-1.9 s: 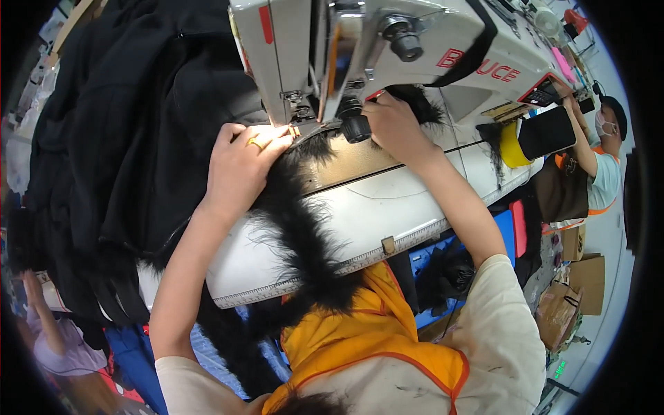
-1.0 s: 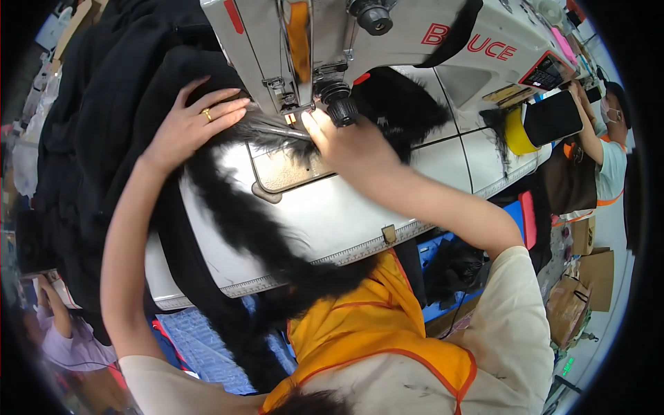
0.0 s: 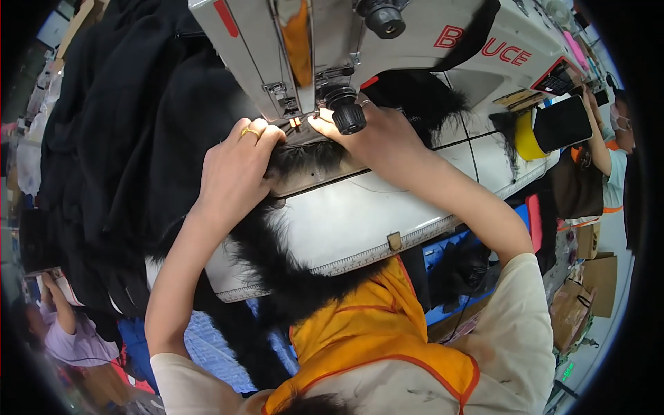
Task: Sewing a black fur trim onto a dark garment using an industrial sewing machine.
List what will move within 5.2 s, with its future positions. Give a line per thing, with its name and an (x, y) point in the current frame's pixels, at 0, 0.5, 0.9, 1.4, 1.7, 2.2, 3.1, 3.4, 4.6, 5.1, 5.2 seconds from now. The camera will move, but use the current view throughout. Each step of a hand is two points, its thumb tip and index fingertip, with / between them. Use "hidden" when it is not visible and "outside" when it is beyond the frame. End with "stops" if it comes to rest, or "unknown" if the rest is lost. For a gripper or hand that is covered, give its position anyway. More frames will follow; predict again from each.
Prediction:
black hooded garment: (156, 119) (156, 119) (157, 117) (151, 125) (155, 117) (152, 118) (157, 128) (162, 133) (162, 116) stops
black fur trim strip: (268, 254) (279, 250) (277, 245) (283, 240) (260, 231) (288, 232) (293, 240) (295, 249) (294, 225) stops
left hand: (265, 170)/(283, 132) (262, 175)/(283, 139) (263, 186)/(293, 147) (259, 205)/(291, 164) (178, 194)/(178, 150) (257, 168)/(267, 138) (262, 181)/(280, 143) (271, 185)/(287, 143) (268, 158)/(291, 136) (262, 168)/(289, 137) (261, 166)/(287, 134)
right hand: (352, 134)/(319, 119) (356, 119)/(351, 107) (357, 121)/(340, 110) (374, 133)/(341, 121) (351, 148)/(313, 142) (348, 153)/(310, 147) (353, 147)/(317, 129) (356, 151)/(314, 135) (359, 108)/(360, 105) (359, 108)/(356, 101) (360, 108)/(352, 100)

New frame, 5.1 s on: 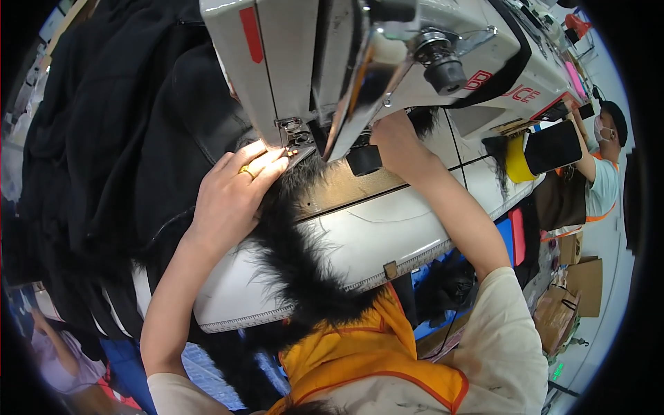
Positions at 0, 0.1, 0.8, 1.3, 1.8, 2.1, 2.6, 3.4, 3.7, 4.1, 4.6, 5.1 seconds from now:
black fur trim strip: (290, 259) (289, 256) (282, 272) (275, 269) (304, 268) (295, 273) (273, 267) (271, 260) (272, 262) (268, 277) (262, 257) (260, 256)
left hand: (253, 194)/(283, 162) (251, 191)/(280, 158) (256, 198)/(267, 171) (249, 186)/(266, 165) (283, 207)/(303, 178) (268, 223)/(286, 184) (267, 200)/(286, 174) (265, 182)/(286, 160) (265, 176)/(283, 155) (272, 193)/(283, 179) (261, 179)/(277, 167) (264, 176)/(272, 162)
right hand: (355, 132)/(352, 125) (357, 132)/(348, 123) (350, 161)/(338, 152) (351, 171)/(339, 164) (343, 167)/(325, 162) (347, 172)/(328, 162) (362, 141)/(357, 139) (363, 117)/(354, 108) (359, 118)/(348, 106) (361, 165)/(329, 155) (362, 163)/(353, 152) (360, 157)/(352, 152)

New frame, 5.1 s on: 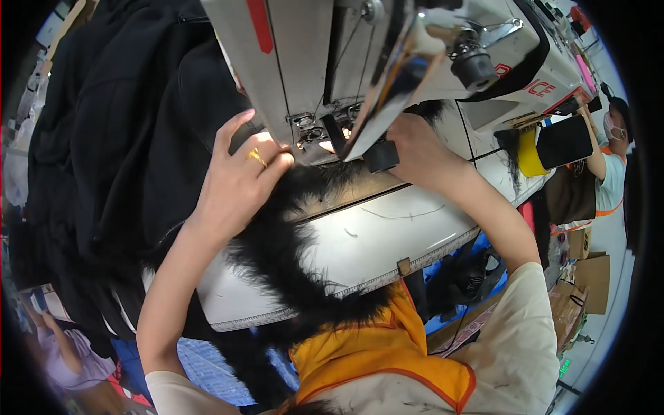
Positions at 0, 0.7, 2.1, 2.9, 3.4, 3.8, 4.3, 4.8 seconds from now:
black hooded garment: (145, 130) (149, 132) (148, 142) (139, 115) (145, 123) (141, 133) (155, 134) (146, 133)
black fur trim strip: (272, 254) (271, 254) (288, 268) (286, 247) (294, 253) (299, 256) (298, 268) (287, 262)
left hand: (274, 173)/(283, 159) (268, 191)/(287, 173) (282, 187)/(301, 168) (283, 171)/(297, 156) (283, 165)/(290, 155) (272, 164)/(288, 143) (269, 187)/(286, 165) (281, 171)/(292, 160)
right hand: (372, 152)/(364, 147) (373, 151)/(361, 147) (382, 173)/(349, 156) (380, 150)/(360, 140) (380, 150)/(363, 137) (376, 146)/(361, 134) (356, 187)/(322, 163) (377, 150)/(375, 152)

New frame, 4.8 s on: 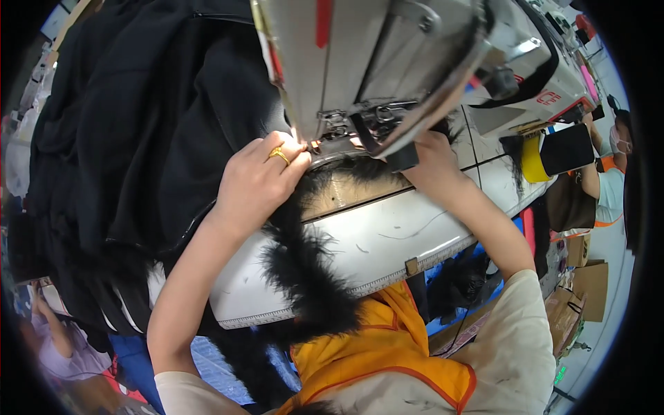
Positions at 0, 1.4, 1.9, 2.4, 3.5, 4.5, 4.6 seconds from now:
black hooded garment: (156, 124) (158, 136) (150, 130) (163, 141) (164, 139) (154, 129) (152, 134)
black fur trim strip: (296, 259) (255, 280) (227, 271) (254, 291) (259, 276) (271, 261) (271, 261)
left hand: (293, 168)/(304, 157) (254, 192)/(299, 162) (241, 182)/(290, 157) (298, 201)/(321, 179) (285, 200)/(304, 186) (278, 164)/(302, 146) (276, 164)/(297, 147)
right hand: (388, 151)/(385, 152) (414, 214)/(393, 183) (383, 158)/(394, 128) (378, 189)/(350, 164) (367, 172)/(349, 162) (380, 137)/(377, 136) (378, 137)/(376, 137)

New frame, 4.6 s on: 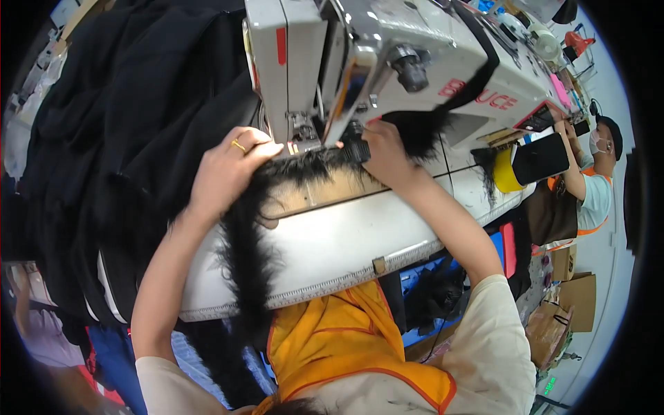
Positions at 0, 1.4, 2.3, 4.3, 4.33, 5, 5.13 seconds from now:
black hooded garment: (150, 130) (172, 163) (169, 140) (157, 131) stops
black fur trim strip: (247, 254) (247, 293) (248, 270) (256, 261) stops
left hand: (256, 166)/(276, 151) (270, 212)/(279, 196) (271, 195)/(278, 182) (272, 168)/(282, 158) (273, 167)/(283, 158) (269, 161)/(279, 150) (262, 172)/(274, 157)
right hand: (350, 145)/(347, 145) (339, 165)/(306, 150) (353, 145)/(353, 145) (361, 147)/(356, 143) (362, 147)/(356, 143) (355, 145)/(341, 134) (362, 158)/(339, 145)

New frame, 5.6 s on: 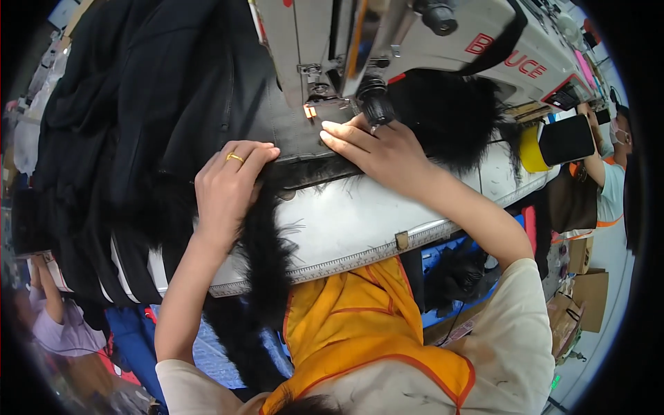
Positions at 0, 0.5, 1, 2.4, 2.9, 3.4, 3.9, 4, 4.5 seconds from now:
black hooded garment: (161, 109) (168, 100) (167, 100) (166, 94) (161, 110) (161, 120) (164, 112) (165, 102) (166, 95)
black fur trim strip: (265, 249) (257, 242) (258, 236) (261, 228) (244, 263) (241, 261) (241, 247) (243, 232) (249, 231)
left hand: (260, 169)/(273, 150) (263, 166)/(272, 154) (273, 143)/(289, 125) (277, 134)/(292, 119) (257, 177)/(286, 152) (278, 173)/(293, 154) (273, 166)/(290, 147) (277, 152)/(295, 134) (282, 138)/(300, 121)
right hand: (356, 150)/(329, 135) (365, 138)/(354, 130) (374, 124)/(377, 118) (367, 119)/(351, 107) (384, 143)/(351, 130) (344, 148)/(314, 132) (370, 126)/(348, 118) (379, 116)/(366, 110) (378, 114)/(372, 110)

